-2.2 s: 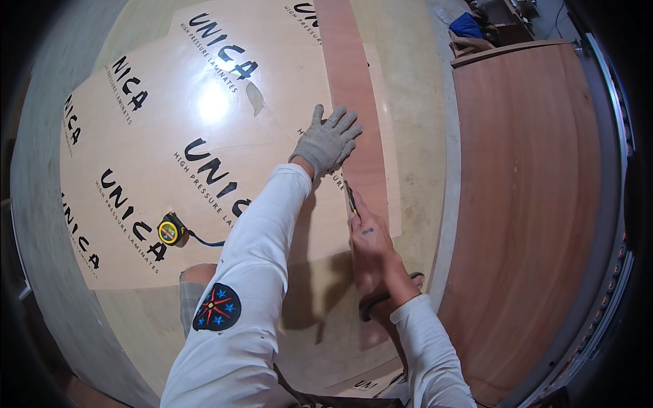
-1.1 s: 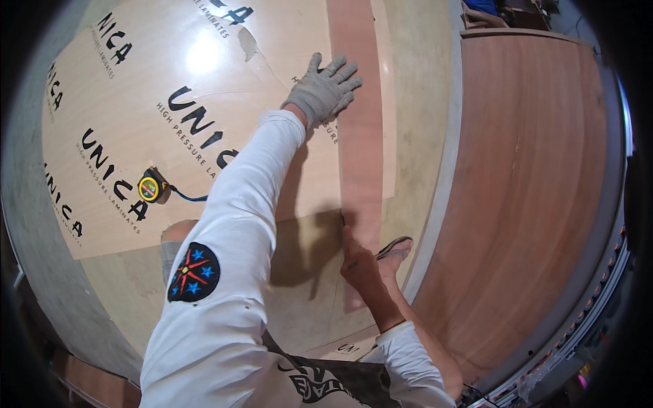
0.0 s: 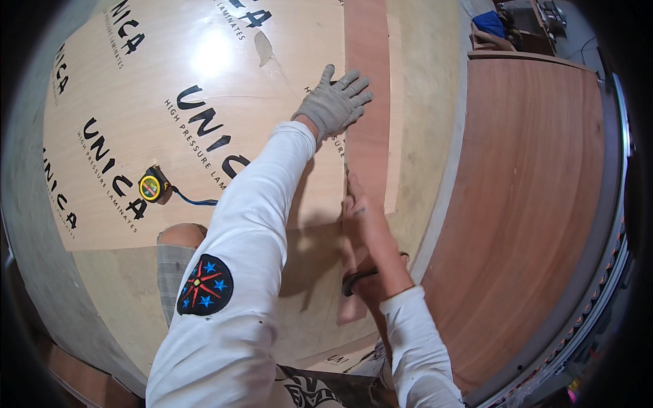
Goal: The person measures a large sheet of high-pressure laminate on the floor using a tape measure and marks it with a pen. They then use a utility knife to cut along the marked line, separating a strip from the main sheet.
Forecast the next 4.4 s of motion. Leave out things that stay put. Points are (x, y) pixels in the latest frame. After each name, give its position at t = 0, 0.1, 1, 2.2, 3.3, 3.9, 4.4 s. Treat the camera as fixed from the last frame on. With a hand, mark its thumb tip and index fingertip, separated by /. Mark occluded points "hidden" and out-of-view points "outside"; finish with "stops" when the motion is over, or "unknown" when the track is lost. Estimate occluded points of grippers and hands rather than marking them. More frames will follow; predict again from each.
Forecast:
black utility knife with lanyard: (348, 182) (346, 190) (353, 193) (353, 269) hidden (373, 273) (328, 235)
long reddish-brown wooden strip: (370, 97) (370, 97) (370, 97) (370, 115) (383, 117) (379, 120) (395, 153)
left hand: (357, 110)/(366, 93) (356, 109)/(366, 93) (359, 111)/(367, 94) (340, 126)/(346, 101) (256, 220)/(250, 169) (225, 236)/(189, 228) (163, 209)/(176, 209)
right hand: (347, 195)/(351, 170) (346, 207)/(352, 181) (352, 215)/(358, 187) (353, 273)/(353, 253) (340, 303)/(354, 292) (363, 281)/(376, 277) (315, 234)/(315, 231)

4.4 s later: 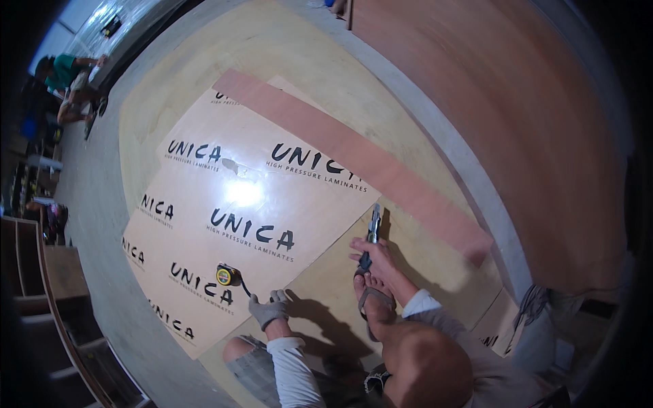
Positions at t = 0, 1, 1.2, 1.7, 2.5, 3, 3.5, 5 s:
black utility knife with lanyard: (371, 237) (348, 212) (351, 212) (331, 182) (330, 182) (336, 190) (388, 225) (432, 263)
left hand: (250, 294)/(263, 293) (242, 297)/(250, 287) (255, 290)/(263, 280) (315, 251)/(332, 244) (316, 251)/(333, 243) (316, 251)/(334, 244) (319, 252)/(331, 246) (254, 266)/(239, 255)
right hand: (359, 243)/(360, 241) (335, 230)/(334, 223) (336, 230)/(336, 223) (338, 189)/(336, 174) (337, 183)/(332, 180) (342, 193)/(337, 186) (389, 233)/(389, 220) (435, 268)/(442, 256)

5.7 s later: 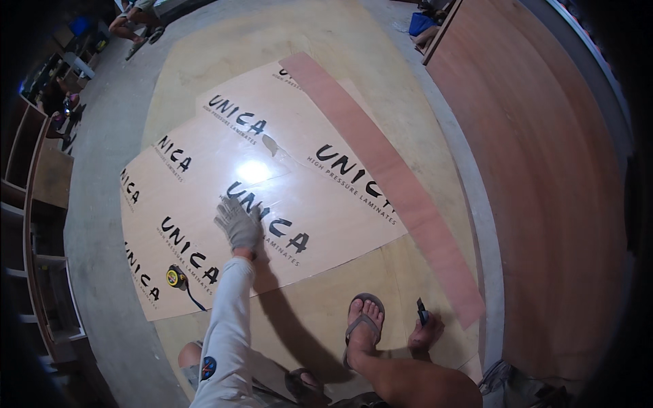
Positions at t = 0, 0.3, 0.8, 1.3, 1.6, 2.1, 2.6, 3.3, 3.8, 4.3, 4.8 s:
yellow and black tape measure: (177, 276) (177, 276) (177, 276) (217, 313) (269, 346) (275, 360) (269, 365) (311, 309) (265, 331) (242, 349) (250, 337)
black utility knife with lanyard: (422, 313) (425, 310) (429, 301) (411, 282) (411, 282) (411, 282) (411, 282) (411, 282) (411, 282) hidden hidden
left hand: (257, 210)/(233, 199) (395, 240)/(388, 212) (229, 265)/(221, 240) (228, 319)/(212, 292) (283, 356)/(261, 329) (291, 353)/(270, 339) (260, 348)/(280, 342) (308, 298)/(306, 296) (287, 334)/(274, 301) (251, 332)/(256, 328) (260, 323)/(263, 326)
right hand: (416, 323)/(428, 313) (422, 319)/(433, 311) (429, 308)/(440, 297) (351, 297)/(353, 283) (278, 341)/(278, 336) (278, 357)/(277, 351) (281, 351)/(269, 349) (320, 292)/(314, 292) (278, 322)/(285, 316) (226, 224)/(235, 226) (318, 229)/(322, 206)

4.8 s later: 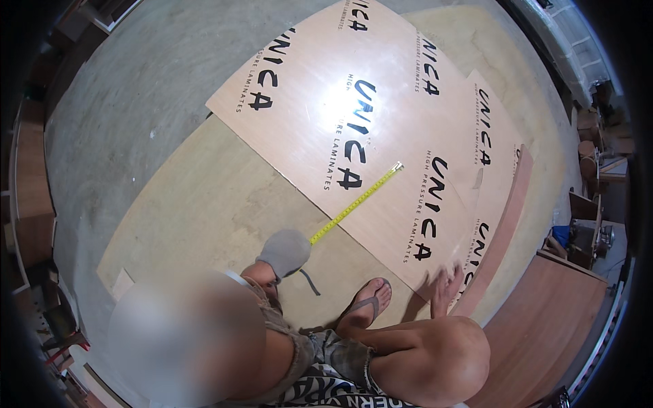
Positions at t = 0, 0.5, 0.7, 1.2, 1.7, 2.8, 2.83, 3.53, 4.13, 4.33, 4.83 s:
yellow and black tape measure: (294, 253) (287, 252) (287, 252) (289, 251) (305, 248) stops
black utility knife with lanyard: hidden hidden hidden (398, 184) (397, 183) (399, 184) (401, 184) (412, 227) (408, 233) (409, 232) (414, 182)
left hand: (306, 246)/(301, 248) (297, 249)/(291, 253) (297, 248)/(292, 251) (297, 248)/(293, 251) (308, 244)/(320, 217) stops
right hand: (440, 262)/(453, 253) (375, 346)/(378, 318) (397, 332)/(398, 324) (380, 162)/(387, 162) (378, 162)/(385, 163) (377, 158)/(385, 161) (379, 158)/(387, 161) (397, 191)/(394, 201) (392, 196)/(390, 204) (392, 195)/(391, 202) (402, 173)/(406, 173)

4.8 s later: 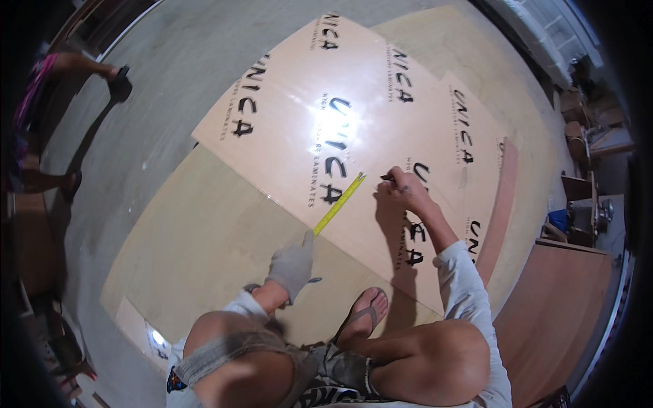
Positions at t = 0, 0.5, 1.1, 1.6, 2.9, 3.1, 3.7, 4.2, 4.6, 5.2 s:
yellow and black tape measure: (297, 263) (297, 265) (297, 265) (303, 289) (299, 292) (299, 292) (288, 294) (306, 232) (362, 246) (379, 257)
black utility knife with lanyard: (400, 191) (398, 170) (404, 154) (378, 129) (397, 178) (409, 177) (415, 260) (386, 340) (393, 329) (393, 327)
left hand: (303, 261)/(306, 232) (301, 263)/(304, 234) (303, 269)/(308, 239) (308, 289)/(315, 265) (312, 293)/(313, 270) (314, 292)/(314, 269) (295, 289)/(309, 262) (307, 241)/(338, 245) (358, 252)/(386, 258) (378, 268)/(397, 271)
right hand: (384, 182)/(389, 182) (372, 177)/(373, 174) (369, 176)/(369, 174) (349, 156)/(347, 150) (370, 184)/(368, 182) (369, 182)/(368, 179) (405, 229)/(410, 223) (400, 311)/(395, 310) (418, 313)/(414, 308) (417, 314)/(415, 309)

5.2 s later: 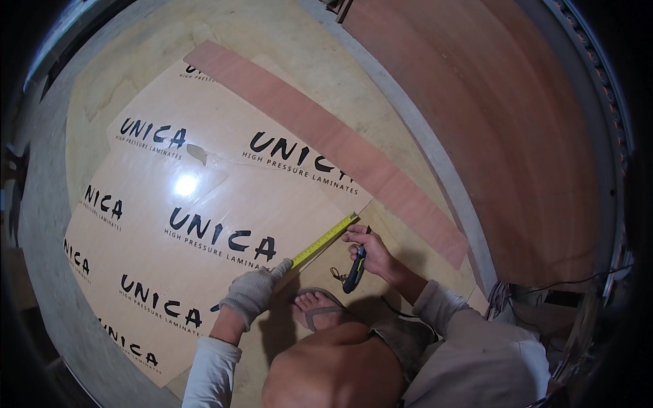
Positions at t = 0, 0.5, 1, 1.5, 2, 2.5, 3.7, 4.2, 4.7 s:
yellow and black tape measure: (259, 286) (264, 291) (238, 323) (206, 356) (210, 349) (207, 350) (219, 353) (219, 352) (221, 347)
black utility knife with lanyard: (356, 267) (362, 262) (379, 243) (385, 230) (386, 226) (386, 231) (387, 230) (385, 225) (386, 222)
left hand: (270, 289)/(283, 261) (272, 289)/(282, 268) (244, 321)/(254, 302) (213, 351)/(216, 343) (219, 342)/(216, 338) (217, 336)/(214, 338) (226, 333)/(223, 337) (224, 332)/(222, 335) (223, 331)/(221, 332)
right hand: (351, 235)/(348, 229) (351, 224)/(349, 230) (355, 207)/(363, 214) (359, 195)/(367, 202) stops

